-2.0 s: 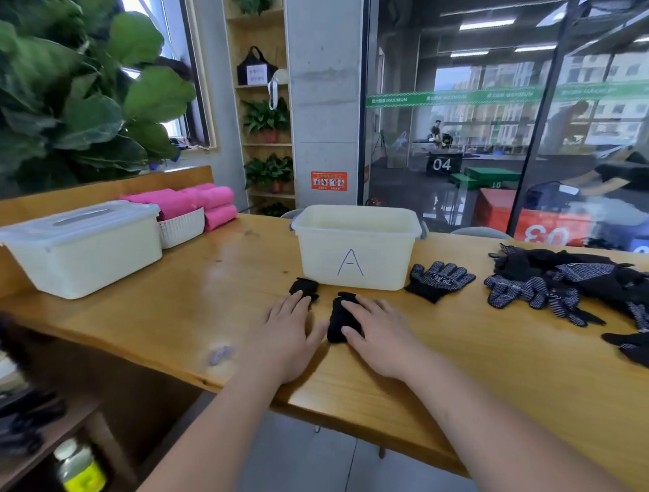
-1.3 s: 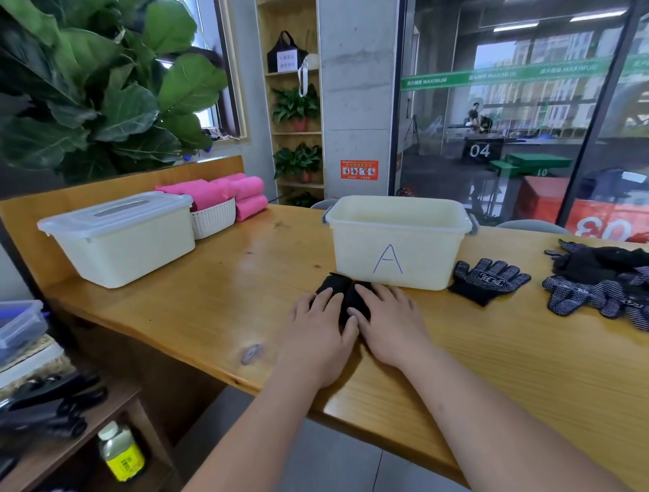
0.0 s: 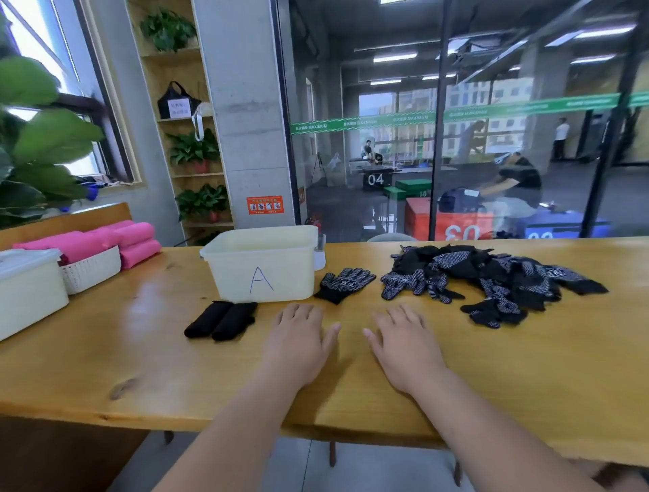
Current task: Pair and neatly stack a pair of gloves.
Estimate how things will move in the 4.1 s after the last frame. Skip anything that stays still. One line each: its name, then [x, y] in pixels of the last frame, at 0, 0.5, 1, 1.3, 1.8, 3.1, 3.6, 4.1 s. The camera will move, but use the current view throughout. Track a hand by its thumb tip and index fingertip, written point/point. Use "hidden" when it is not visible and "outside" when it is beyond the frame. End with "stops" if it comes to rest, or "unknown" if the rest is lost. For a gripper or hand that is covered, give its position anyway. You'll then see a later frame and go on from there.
black dotted grip glove: [403, 283] [403, 283] [403, 283] [397, 285] [386, 292] [397, 290] [412, 299] [397, 302]
left hand: [336, 323]/[320, 310] [391, 311]/[375, 296] [389, 307]/[375, 295] [387, 308]/[374, 298] [382, 306]/[377, 296] [353, 291]/[359, 284] [360, 291]/[369, 289] [368, 297]/[370, 290]
right hand: [367, 327]/[373, 310] [413, 316]/[421, 303] [402, 304]/[404, 285] [396, 300]/[402, 288] [404, 298]/[390, 285] [413, 282]/[409, 273] [422, 259]/[419, 257] [399, 330]/[402, 327]

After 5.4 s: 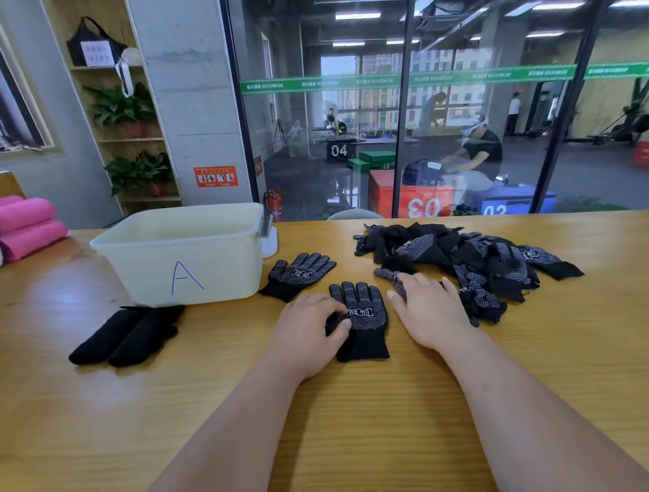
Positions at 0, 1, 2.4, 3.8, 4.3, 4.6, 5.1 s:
black dotted grip glove: [396, 279] [341, 308] [287, 298] [302, 364] [305, 360] stops
left hand: [348, 316]/[346, 307] [305, 315]/[311, 271] [276, 234]/[281, 233] [329, 336]/[309, 305] [328, 328]/[303, 300] [328, 337]/[303, 306] [302, 334]/[303, 314]
right hand: [392, 288]/[401, 272] [365, 319]/[354, 288] [376, 340]/[375, 345] [366, 338]/[370, 307] [339, 322]/[360, 295] [342, 341]/[360, 306] [381, 330]/[368, 316]

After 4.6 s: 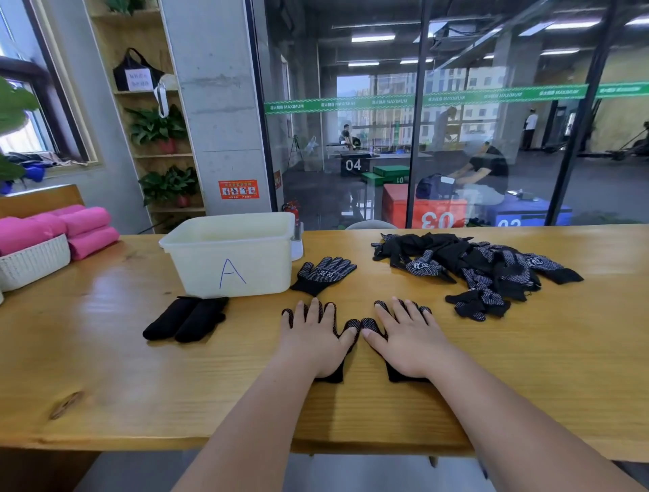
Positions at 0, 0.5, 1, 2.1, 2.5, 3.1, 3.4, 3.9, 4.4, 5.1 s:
black dotted grip glove: [328, 350] [328, 350] [322, 345] [362, 320] [392, 346] [408, 331] [410, 334] [422, 306] [401, 313] [389, 259]
left hand: [353, 324]/[329, 300] [333, 317]/[332, 303] [322, 356]/[332, 353] [351, 312]/[350, 320] [380, 326]/[384, 328] [386, 363]/[362, 319] [362, 355]/[347, 329] [360, 357]/[342, 325] [366, 361]/[344, 320] [366, 375]/[344, 322]
right hand: [365, 327]/[379, 301] [398, 316]/[387, 306] [405, 351]/[397, 351] [409, 339]/[397, 333] [412, 346]/[412, 354] [452, 312]/[458, 299] [452, 312]/[456, 300] [426, 263]/[418, 247] [403, 265]/[394, 256] [401, 238]/[397, 228]

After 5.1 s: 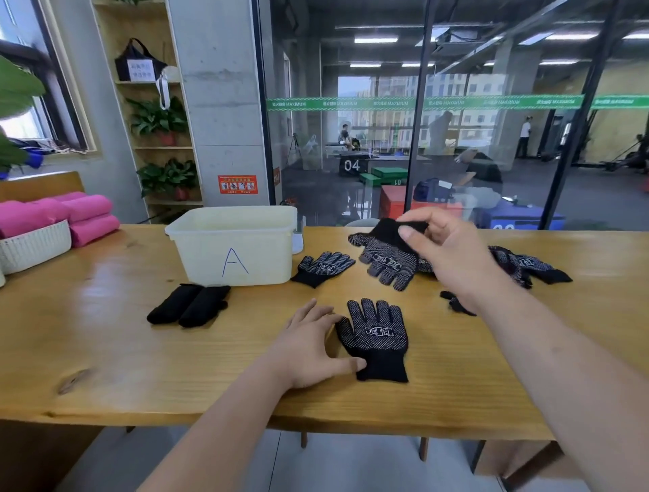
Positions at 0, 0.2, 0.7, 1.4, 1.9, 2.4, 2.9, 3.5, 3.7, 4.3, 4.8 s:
black dotted grip glove: [378, 339] [378, 339] [378, 339] [378, 339] [378, 339] [378, 339] [378, 339] [378, 339] [378, 339] [378, 339] [396, 330]
black dotted grip glove: [389, 252] [367, 318] [370, 321] [375, 336] [375, 336] [367, 334] [367, 334] [367, 334] [367, 334] [367, 334] [383, 326]
left hand: [364, 360]/[343, 311] [364, 360]/[337, 307] [368, 366]/[340, 295] [371, 367]/[339, 295] [371, 362]/[347, 302] [367, 354]/[340, 313] [347, 332]/[330, 304] [341, 328]/[334, 299] [343, 333]/[343, 312] [366, 353]/[355, 320] [372, 361]/[370, 353]
right hand: [402, 231]/[399, 221] [377, 338]/[371, 334] [388, 336]/[384, 329] [392, 365]/[388, 363] [389, 357]/[386, 364] [378, 342]/[376, 322] [346, 314]/[355, 293] [337, 320]/[350, 294] [349, 318]/[358, 292] [385, 360]/[383, 352] [385, 367]/[388, 355]

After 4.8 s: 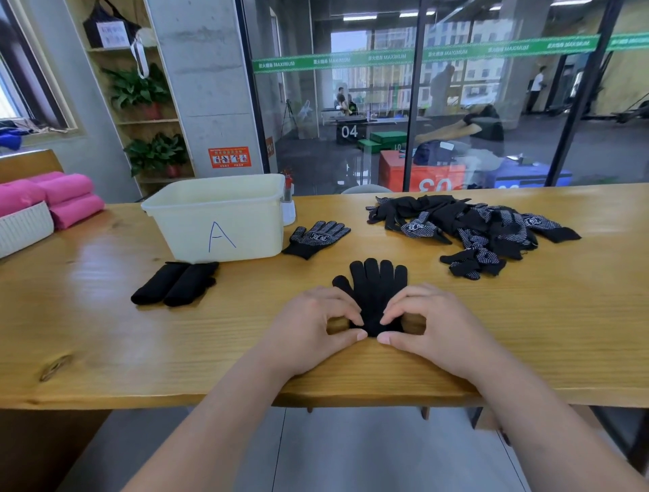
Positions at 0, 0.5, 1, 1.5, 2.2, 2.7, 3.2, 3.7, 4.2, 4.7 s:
left hand: [366, 332]/[364, 324] [367, 333]/[358, 318] [356, 319]/[356, 310] [357, 313]/[351, 302] [357, 312]/[358, 301] [355, 308]/[356, 291] [352, 303]/[355, 302] [357, 314]/[358, 297] [349, 295]/[343, 280] [363, 315]/[360, 287]
right hand: [380, 338]/[383, 326] [387, 323]/[386, 318] [388, 323]/[387, 311] [389, 319]/[397, 302] [386, 320]/[388, 308] [395, 312]/[390, 301] [396, 312]/[386, 306] [397, 314]/[385, 288] [400, 299]/[402, 279] [406, 300]/[397, 291]

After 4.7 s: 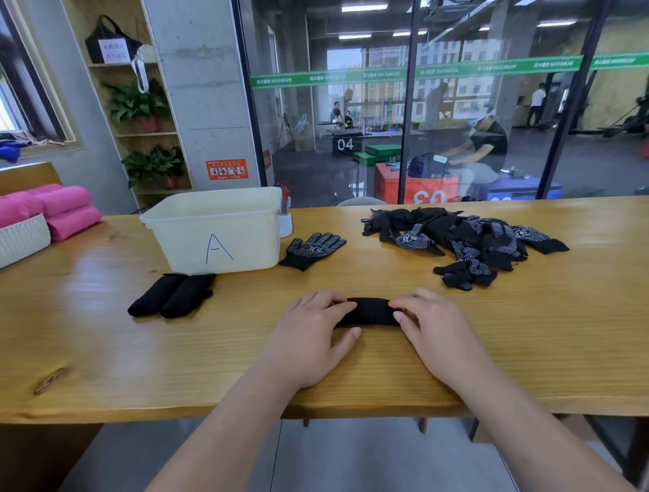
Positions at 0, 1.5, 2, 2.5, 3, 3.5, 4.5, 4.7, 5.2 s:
black dotted grip glove: [369, 311] [360, 324] [293, 313] [231, 299] [221, 290] stops
black dotted grip glove: [369, 311] [360, 324] [293, 313] [231, 299] [221, 290] stops
left hand: [358, 325]/[355, 298] [348, 319]/[341, 286] [255, 319]/[251, 293] [197, 303]/[184, 287] [200, 304]/[184, 287] [209, 301]/[190, 284] [352, 288]/[338, 268] [371, 282]/[358, 264] [369, 274]/[358, 259]
right hand: [400, 311]/[392, 302] [374, 333]/[358, 306] [296, 324]/[289, 294] [227, 307]/[226, 281] [213, 297]/[216, 274] [218, 298]/[224, 275] [358, 288]/[361, 269] [387, 280]/[389, 268] [410, 262]/[422, 247]

